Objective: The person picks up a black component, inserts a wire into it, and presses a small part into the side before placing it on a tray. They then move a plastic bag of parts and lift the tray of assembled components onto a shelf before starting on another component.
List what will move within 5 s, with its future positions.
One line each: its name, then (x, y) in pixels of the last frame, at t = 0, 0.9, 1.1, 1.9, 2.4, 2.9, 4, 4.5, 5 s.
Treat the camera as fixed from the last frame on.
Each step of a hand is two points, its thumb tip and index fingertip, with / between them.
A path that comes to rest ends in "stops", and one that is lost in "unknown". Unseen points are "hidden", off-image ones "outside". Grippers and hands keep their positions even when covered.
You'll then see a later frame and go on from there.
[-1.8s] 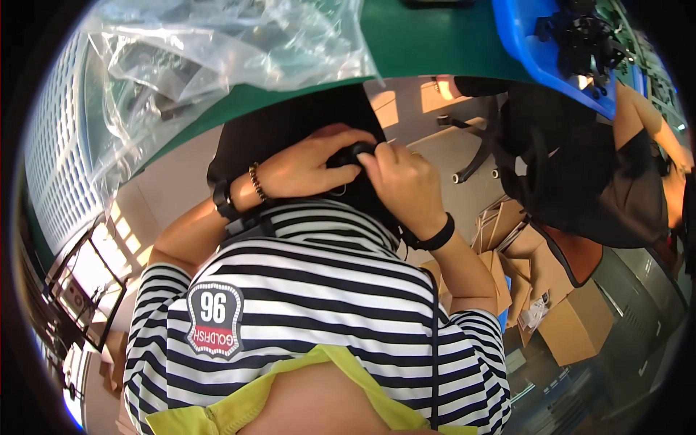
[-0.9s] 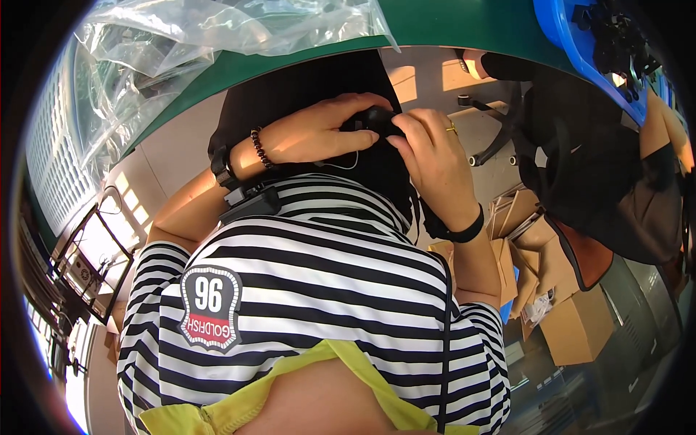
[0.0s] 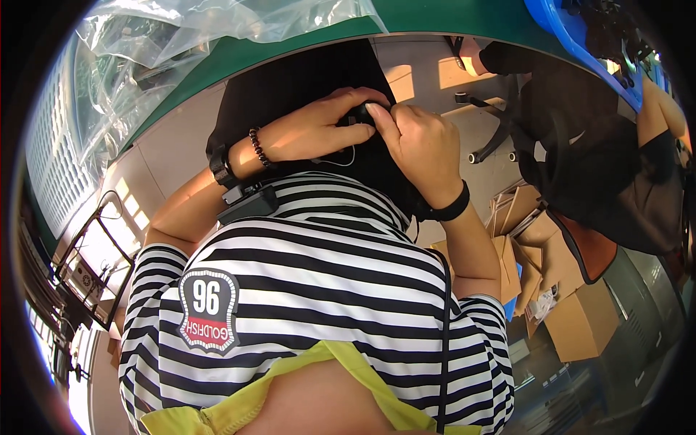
right hand: (375, 118)/(399, 122) (382, 130)/(401, 117) (380, 132)/(392, 115) (375, 115)/(393, 105) (386, 124)/(395, 109) (383, 124)/(394, 108) (379, 119)/(385, 97) (383, 126)/(387, 105) (387, 124)/(394, 110)

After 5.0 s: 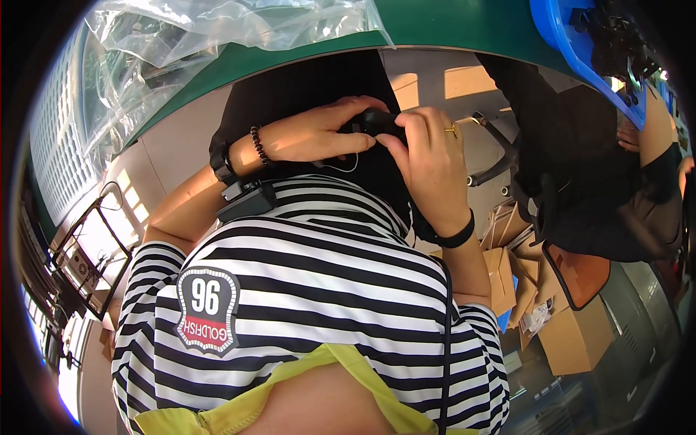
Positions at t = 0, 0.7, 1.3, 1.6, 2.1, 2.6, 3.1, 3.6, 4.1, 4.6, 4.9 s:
right hand: (391, 133)/(400, 120) (390, 136)/(398, 127) (387, 131)/(393, 115) (380, 132)/(384, 109) (381, 131)/(382, 107) (386, 133)/(387, 110) (388, 128)/(393, 105) (388, 138)/(397, 117) (386, 137)/(395, 119) (384, 141)/(401, 129) (388, 140)/(401, 126)

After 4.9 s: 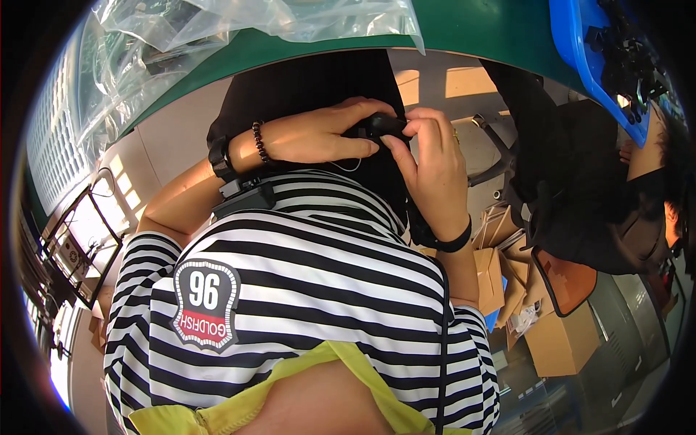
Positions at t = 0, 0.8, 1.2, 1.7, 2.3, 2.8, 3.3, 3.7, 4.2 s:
black component with white wire: (382, 127) (381, 128) (378, 125) (380, 130) (383, 132) (377, 142) (372, 147) (382, 135) (376, 113)
left hand: (373, 150)/(391, 110) (373, 151)/(390, 113) (373, 148)/(385, 111) (372, 153)/(389, 116) (366, 147)/(384, 122) (364, 125)/(386, 134) (376, 97)/(373, 142) (387, 141)/(378, 138) (369, 132)/(385, 96)
right hand: (392, 140)/(407, 126) (392, 141)/(407, 125) (390, 136)/(398, 115) (389, 139)/(399, 116) (382, 145)/(402, 113) (384, 145)/(398, 115) (400, 141)/(400, 120) (407, 145)/(412, 128) (393, 138)/(402, 125)

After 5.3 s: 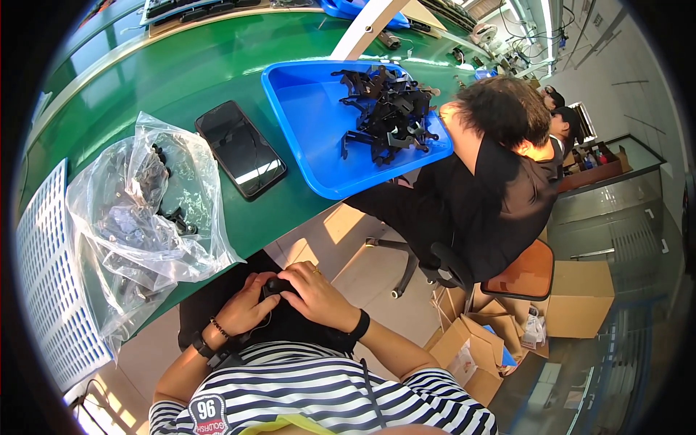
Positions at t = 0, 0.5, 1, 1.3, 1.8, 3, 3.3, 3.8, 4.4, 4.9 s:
black component with white wire: (274, 288) (274, 288) (274, 290) (272, 289) (270, 287) (268, 263) (277, 281) (279, 298) (259, 308) (155, 44)
left hand: (275, 299)/(272, 275) (276, 299)/(273, 275) (274, 300)/(272, 275) (272, 299)/(271, 276) (273, 298)/(271, 277) (243, 250)/(269, 273) (276, 283)/(277, 277) (279, 315)/(271, 282) (237, 319)/(240, 284) (152, 49)/(159, 27)
right hand: (285, 294)/(283, 275) (284, 294)/(282, 276) (286, 296)/(283, 276) (286, 295)/(284, 277) (284, 293)/(281, 275) (299, 216)/(293, 214) (298, 272)/(284, 251) (288, 306)/(283, 282) (289, 298)/(272, 279) (238, 246)/(242, 243)

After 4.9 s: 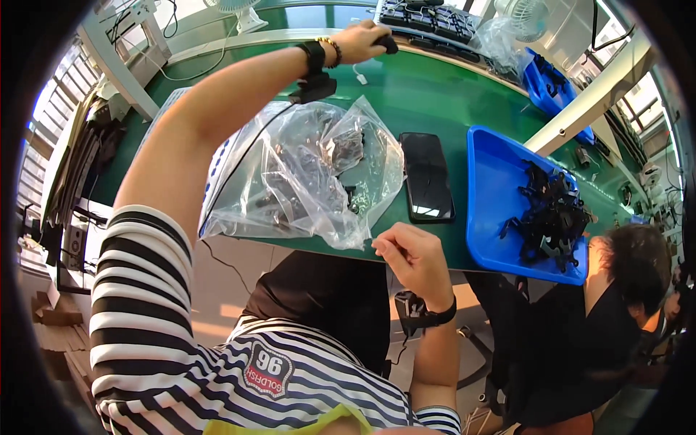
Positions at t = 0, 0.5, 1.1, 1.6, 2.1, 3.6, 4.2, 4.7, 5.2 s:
black component with white wire: (386, 45) (375, 58) stops
white perforated tray: (217, 158) (217, 158) (196, 147) (184, 147) (137, 160) (71, 145) (62, 152) stops
left hand: (378, 48)/(388, 32) (297, 48)/(315, 31) (138, 183)/(128, 189) (118, 180)/(127, 184) (85, 226)/(92, 214) (87, 146)/(97, 141) (117, 371)/(87, 380) (184, 195)/(195, 113) (254, 132)/(259, 107)
right hand: (375, 244)/(379, 244) (378, 239)/(382, 241) (383, 236)/(387, 235) (377, 235)/(381, 233) (393, 218)/(393, 221) (411, 217)/(409, 221) (421, 210)/(415, 215) (431, 219)/(425, 224) (355, 139)/(372, 138)

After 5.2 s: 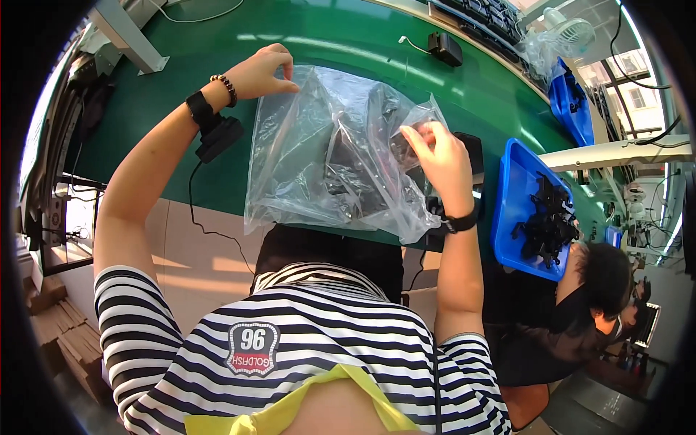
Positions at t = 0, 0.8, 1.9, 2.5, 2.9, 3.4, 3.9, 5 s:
clear plastic bag of parts: (339, 154) (354, 149) (362, 142) (359, 144) (356, 155) (356, 146) (359, 151) (383, 161)
left hand: (291, 91)/(295, 62) (301, 49)/(287, 51) (278, 140)/(284, 148) (261, 134)/(265, 139) (266, 156)/(264, 147) (320, 205)/(321, 148) (319, 224)/(327, 172) (415, 17)/(410, 17)
right hand: (413, 128)/(425, 127) (491, 113)/(471, 116) (374, 167)/(370, 152) (352, 189)/(346, 172) (377, 176)/(372, 159) (342, 196)/(330, 176) (365, 209)/(346, 195) (441, 235)/(442, 221)

